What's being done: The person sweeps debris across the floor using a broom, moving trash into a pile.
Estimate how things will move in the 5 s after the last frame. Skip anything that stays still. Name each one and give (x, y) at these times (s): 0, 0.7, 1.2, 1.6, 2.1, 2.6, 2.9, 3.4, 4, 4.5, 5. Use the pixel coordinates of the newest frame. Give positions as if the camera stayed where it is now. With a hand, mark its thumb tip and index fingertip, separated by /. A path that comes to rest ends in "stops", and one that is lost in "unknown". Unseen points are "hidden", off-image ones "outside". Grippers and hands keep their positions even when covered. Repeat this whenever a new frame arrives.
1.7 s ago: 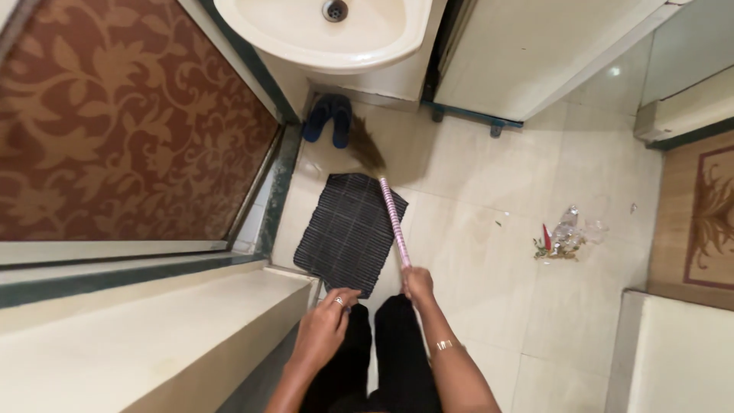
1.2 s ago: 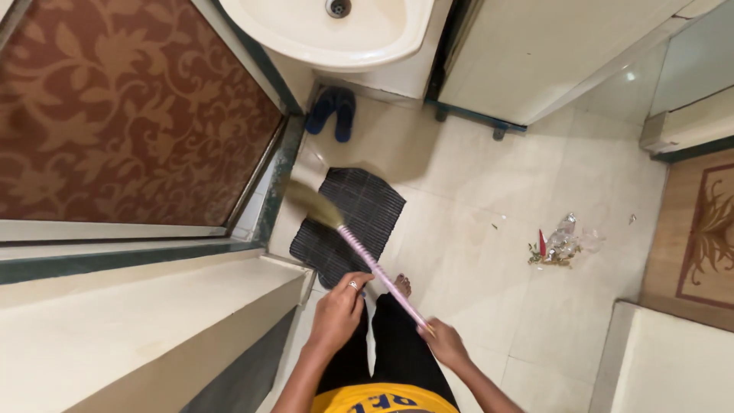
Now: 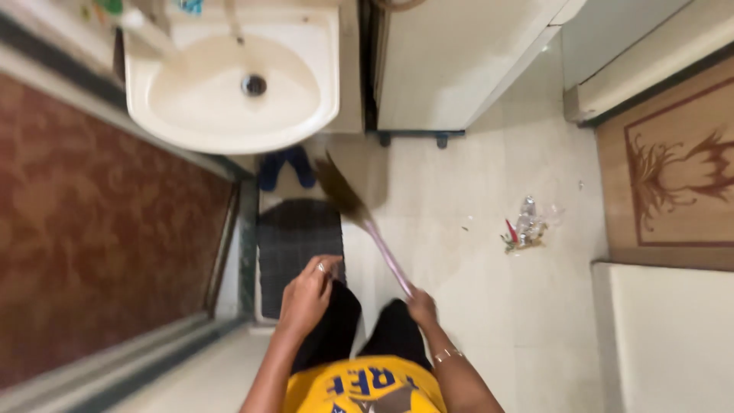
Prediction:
grass broom with pink striped handle: (373, 229) (354, 230) (428, 249) (495, 287) (431, 297) (444, 209) (437, 182) (431, 199) (411, 191) (475, 224) (505, 184)
left hand: (327, 279)/(338, 258) (339, 236)/(353, 221) (381, 268)/(394, 253) (419, 276)/(433, 257) (432, 277)/(442, 258) (417, 249)/(429, 236) (404, 222)/(415, 213) (415, 215)/(427, 207) (412, 202)/(424, 193) (413, 194)/(430, 185) (476, 190)/(485, 191)
right hand: (405, 294)/(407, 280) (384, 300)/(385, 286) (443, 361)/(450, 339) (512, 367)/(516, 353) (480, 389)/(477, 372) (461, 298)/(466, 283) (420, 245)/(427, 237) (444, 281)/(451, 269) (442, 298)/(445, 284) (487, 296)/(493, 290) (508, 256)/(514, 249)

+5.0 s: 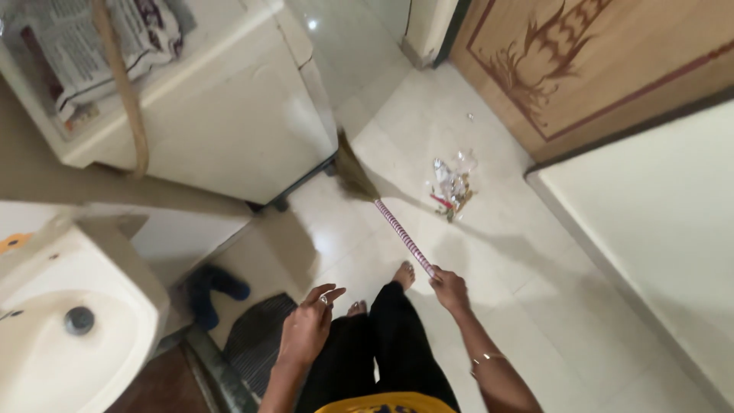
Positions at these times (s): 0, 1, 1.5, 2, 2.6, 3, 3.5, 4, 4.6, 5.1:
grass broom with pink striped handle: (385, 212) (448, 163) (428, 291) (418, 204) (383, 133) (364, 84) (374, 71) (438, 283) (403, 180) (502, 350)
pile of foil wrappers and scraps: (452, 189) (452, 189) (452, 189) (449, 149) (372, 73) (332, 46) (350, 81) stops
left hand: (327, 308)/(340, 295) (382, 214)/(399, 206) (326, 201)/(345, 199) (300, 193)/(318, 186) (270, 187)/(279, 176) (264, 193)/(276, 184) (288, 169)/(304, 163) (278, 170)/(298, 163) (307, 193)/(324, 190) (382, 220)/(402, 213)
right hand: (429, 280)/(432, 265) (471, 296)/(478, 281) (394, 335)/(406, 327) (387, 268)/(393, 261) (384, 207)/(389, 193) (371, 148)/(377, 140) (381, 194)/(391, 180) (392, 379)/(409, 374) (374, 264)/(382, 257) (459, 382)/(459, 378)

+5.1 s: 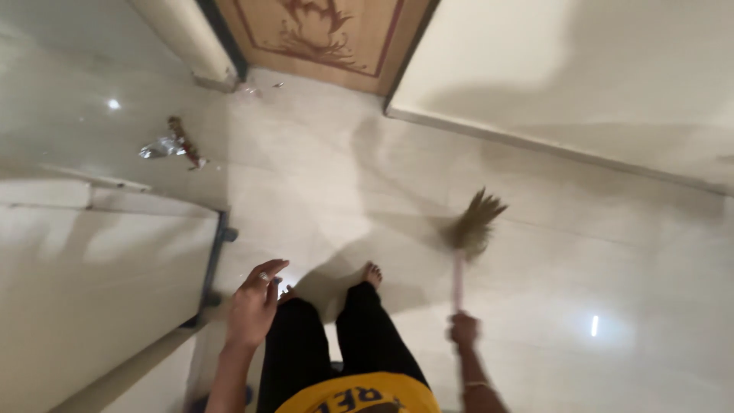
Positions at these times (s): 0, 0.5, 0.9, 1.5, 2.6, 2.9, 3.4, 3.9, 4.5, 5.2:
grass broom with pink striped handle: (459, 266) (455, 201) (511, 340) (600, 354) (578, 214) (472, 187) (381, 141) (364, 151) (319, 79) (214, 98)
left hand: (275, 281)/(286, 260) (336, 214)/(340, 180) (401, 208)/(414, 183) (567, 256)/(579, 254) (553, 234)/(562, 225) (466, 258)/(473, 241) (313, 299)/(315, 281) (311, 237)/(311, 222) (292, 185)/(291, 173) (207, 174)/(204, 161)
right hand: (448, 316)/(446, 313) (476, 322)/(482, 307) (483, 384)/(477, 383) (553, 377)/(554, 377) (562, 265)/(562, 258) (467, 247)/(468, 244) (439, 221)/(436, 206) (407, 195)/(403, 183) (378, 123)/(372, 113) (305, 133)/(298, 129)

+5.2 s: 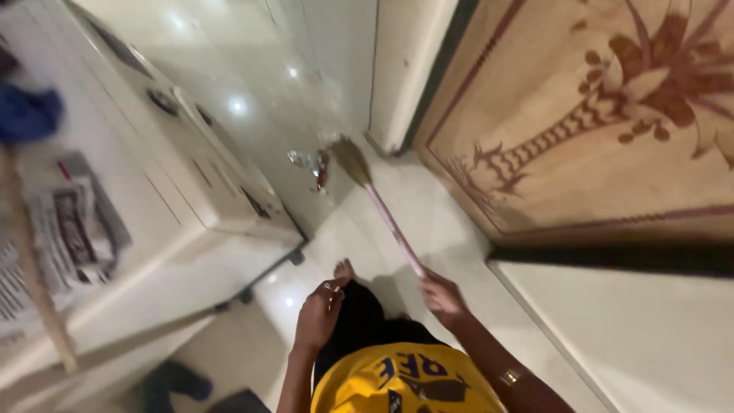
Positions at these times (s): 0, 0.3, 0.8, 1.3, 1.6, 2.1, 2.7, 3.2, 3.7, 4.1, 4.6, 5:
grass broom with pink striped handle: (378, 204) (392, 218) (327, 151) (368, 224) (377, 159) (326, 104) (309, 141) (285, 56) (382, 173) (345, 106) (311, 97) (338, 169)
pile of foil wrappers and scraps: (313, 165) (313, 165) (313, 165) (313, 165) (313, 165) (260, 30) (246, 19) (246, 19) (246, 19) (241, 23) (285, 88) (285, 88)
left hand: (339, 291)/(344, 277) (300, 231)/(308, 219) (263, 178)/(270, 165) (233, 164)/(239, 150) (225, 164)/(227, 147) (226, 155)/(228, 140) (224, 155)/(225, 133) (221, 153)/(222, 134) (218, 152)/(208, 125) (219, 154)/(202, 125) (220, 156)/(205, 128) (225, 152)/(225, 137)
right hand: (421, 281)/(417, 269) (420, 278)/(418, 269) (350, 203)/(348, 202) (459, 259)/(450, 242) (443, 172)/(442, 172) (395, 132)/(386, 125) (363, 162)/(363, 160) (361, 119)/(360, 111) (459, 171)/(458, 168) (399, 122)/(402, 123) (395, 134)/(386, 123) (400, 177)/(401, 175)

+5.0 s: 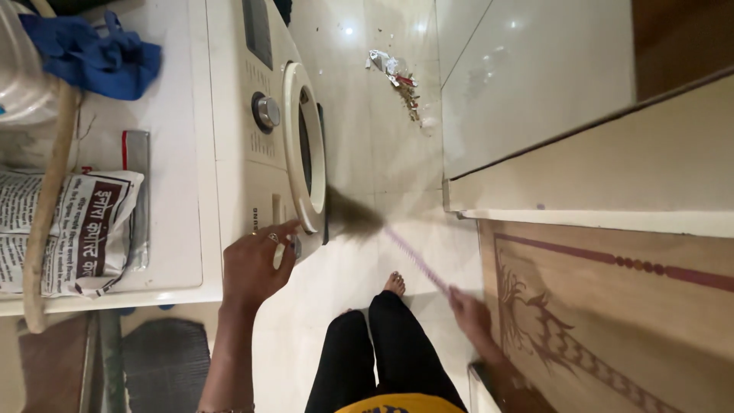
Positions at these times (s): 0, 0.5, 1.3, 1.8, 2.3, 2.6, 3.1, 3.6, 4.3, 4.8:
grass broom with pink striped handle: (396, 237) (401, 151) (413, 137) (425, 307) (355, 384) (421, 358) outside (432, 323) (411, 370) (447, 218)
left hand: (287, 239)/(298, 220) (286, 237)/(297, 222) (287, 249)/(299, 233) outside outside outside outside outside outside (333, 324)/(344, 303)
right hand: (449, 296)/(450, 289) (451, 253)/(452, 233) (430, 248)/(432, 239) outside/(483, 411) outside outside outside (467, 402)/(470, 391) outside (520, 319)/(515, 297)

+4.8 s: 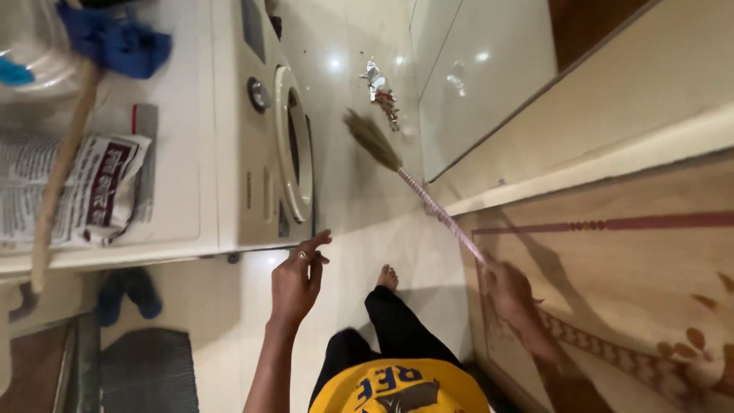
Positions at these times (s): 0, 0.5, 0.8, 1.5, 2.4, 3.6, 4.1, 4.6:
grass broom with pink striped handle: (420, 190) (408, 214) (370, 111) (396, 25) (430, 121) (411, 115) (398, 50) (381, 106)
pile of foil wrappers and scraps: (382, 94) (382, 94) (383, 40) (352, 9) stops
left hand: (317, 259)/(327, 237) (355, 161)/(366, 137) (326, 71)/(338, 49) outside outside outside outside outside
right hand: (489, 275)/(484, 256) (434, 265)/(428, 266) (372, 160)/(371, 161) (409, 101)/(415, 98) (427, 179)/(428, 184) (403, 172)/(405, 184) (393, 131)/(397, 140) (426, 143)/(426, 139)

